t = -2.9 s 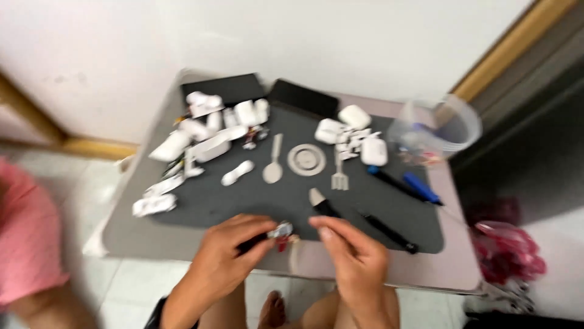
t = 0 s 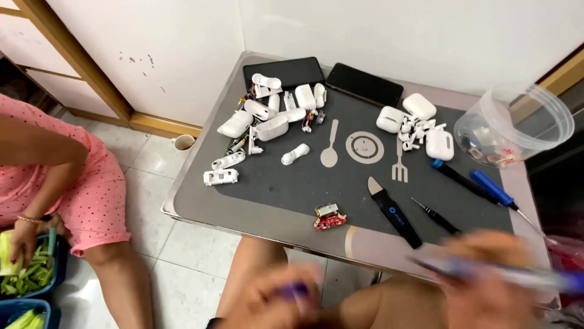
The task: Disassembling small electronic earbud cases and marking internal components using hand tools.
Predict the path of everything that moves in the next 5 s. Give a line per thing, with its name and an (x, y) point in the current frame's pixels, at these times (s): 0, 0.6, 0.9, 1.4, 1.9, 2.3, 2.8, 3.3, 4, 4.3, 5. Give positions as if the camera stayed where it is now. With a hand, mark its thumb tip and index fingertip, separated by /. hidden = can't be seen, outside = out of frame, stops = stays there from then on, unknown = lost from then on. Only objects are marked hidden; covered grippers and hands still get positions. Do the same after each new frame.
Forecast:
red circuit board with silver battery: (329, 217) (325, 205) stops
blue and silver marker pen: (502, 274) (382, 202) (377, 207) (378, 208) (376, 206) (381, 203) stops
left hand: (287, 286)/(308, 256) (316, 207)/(315, 198) stops
right hand: (479, 272)/(468, 255) (355, 200)/(355, 196) (348, 205)/(352, 198) stops

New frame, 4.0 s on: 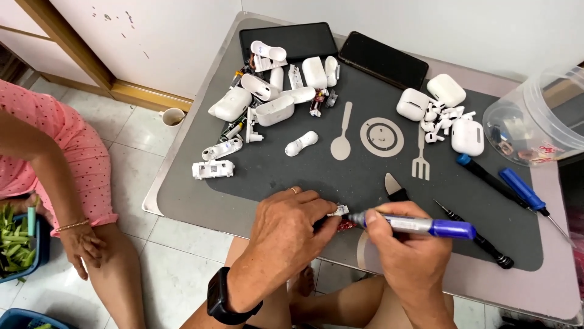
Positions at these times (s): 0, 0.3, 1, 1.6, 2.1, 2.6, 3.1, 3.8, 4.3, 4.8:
red circuit board with silver battery: (343, 218) (344, 218) (346, 219) (346, 220) (352, 227) (399, 248) (394, 252) (322, 209) (323, 228) (326, 237)
blue and silver marker pen: (411, 225) (409, 222) (412, 223) (410, 223) (462, 234) (435, 254) (446, 248) (448, 245) stops
blue marker cap: hidden hidden hidden hidden hidden hidden hidden (307, 241) (305, 256) (304, 259)
left hand: (332, 219)/(330, 214) (332, 220)/(331, 214) (332, 219)/(331, 214) (332, 221)/(332, 214) (342, 226)/(341, 220) (382, 247)/(387, 244) (373, 252)/(381, 242) (311, 203)/(333, 210) (314, 215)/(329, 221) (318, 224)/(338, 220)
right hand: (374, 218)/(376, 212) (370, 217)/(373, 209) (372, 216)/(376, 209) (372, 219)/(373, 214) (438, 218)/(433, 206) (399, 240)/(409, 214) (416, 239)/(423, 206) (418, 233)/(421, 204) stops

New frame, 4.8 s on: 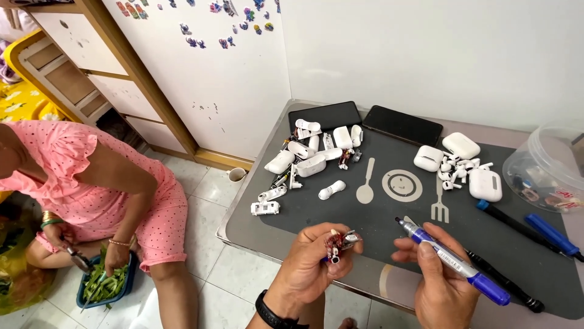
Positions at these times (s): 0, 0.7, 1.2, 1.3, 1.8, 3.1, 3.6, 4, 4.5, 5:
red circuit board with silver battery: (340, 244) (370, 252) (379, 256) (380, 255) (375, 252) (366, 234) (362, 229) (370, 238) (372, 247) (369, 247)
blue and silver marker pen: (452, 260) (434, 265) (428, 263) (429, 263) (429, 266) (445, 259) (451, 268) (456, 275) (463, 285) (461, 321)
blue marker cap: (325, 260) (337, 265) (345, 269) (345, 268) (340, 261) (335, 245) (322, 238) (331, 247) (344, 249) (359, 290)
left hand: (335, 234)/(350, 232) (360, 257)/(355, 236) (372, 260)/(367, 234) (372, 264)/(369, 233) (366, 258)/(366, 237) (358, 243)/(357, 225) (355, 239)/(354, 221) (363, 247)/(364, 230) (359, 253)/(361, 231) (368, 308)/(380, 260)
right hand: (423, 250)/(426, 228) (408, 260)/(414, 234) (392, 259)/(401, 233) (393, 257)/(402, 232) (392, 259)/(401, 234) (417, 248)/(421, 224) unknown

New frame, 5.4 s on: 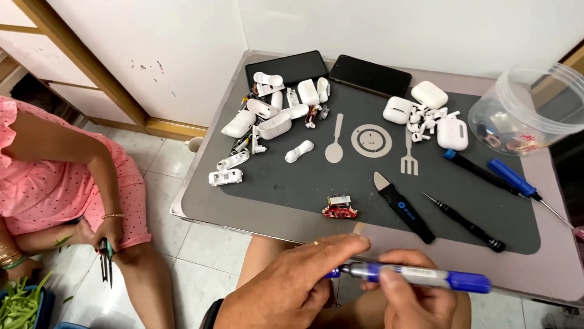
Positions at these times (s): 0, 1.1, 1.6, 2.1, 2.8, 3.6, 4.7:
red circuit board with silver battery: (339, 207) (339, 207) (339, 207) (339, 207) (325, 204) (328, 197) (325, 195)
blue and silver marker pen: (415, 276) (562, 110) (511, 112) stops
blue marker cap: (332, 271) (539, 96) (473, 103) stops
black precision screwdriver with blue end: (480, 173) (480, 173) (480, 173) (467, 170) (477, 209) (386, 196) (378, 197)
left hand: (312, 294)/(361, 244) (315, 233)/(313, 198) (317, 272)/(323, 274) (330, 277)/(336, 260) (308, 211)/(336, 199) (334, 214)/(327, 183) (328, 209)/(328, 187)
right hand: (387, 278)/(381, 264) (581, 108)/outside outside (495, 195)/(506, 182) (452, 238)/(449, 223) (356, 212)/(356, 206) (350, 210)/(351, 208)

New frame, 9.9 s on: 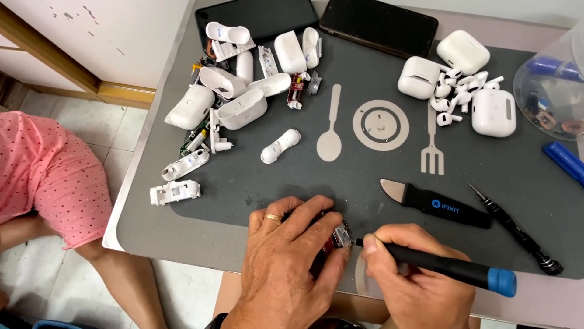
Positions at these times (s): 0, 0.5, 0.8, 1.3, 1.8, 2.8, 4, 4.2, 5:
red circuit board with silver battery: (339, 237) (338, 239) (338, 239) (339, 238) (340, 245) outside outside outside outside
black precision screwdriver with blue end: (436, 262) (438, 274) (437, 279) (437, 283) (478, 276) (451, 264) (471, 266) stops
right hand: (371, 246)/(373, 246) (372, 256)/(374, 255) (371, 259)/(374, 255) (371, 259)/(375, 256) (433, 243)/(435, 214) (413, 242)/(405, 217) (428, 243)/(415, 220) (429, 240)/(411, 222) (424, 243)/(410, 229)

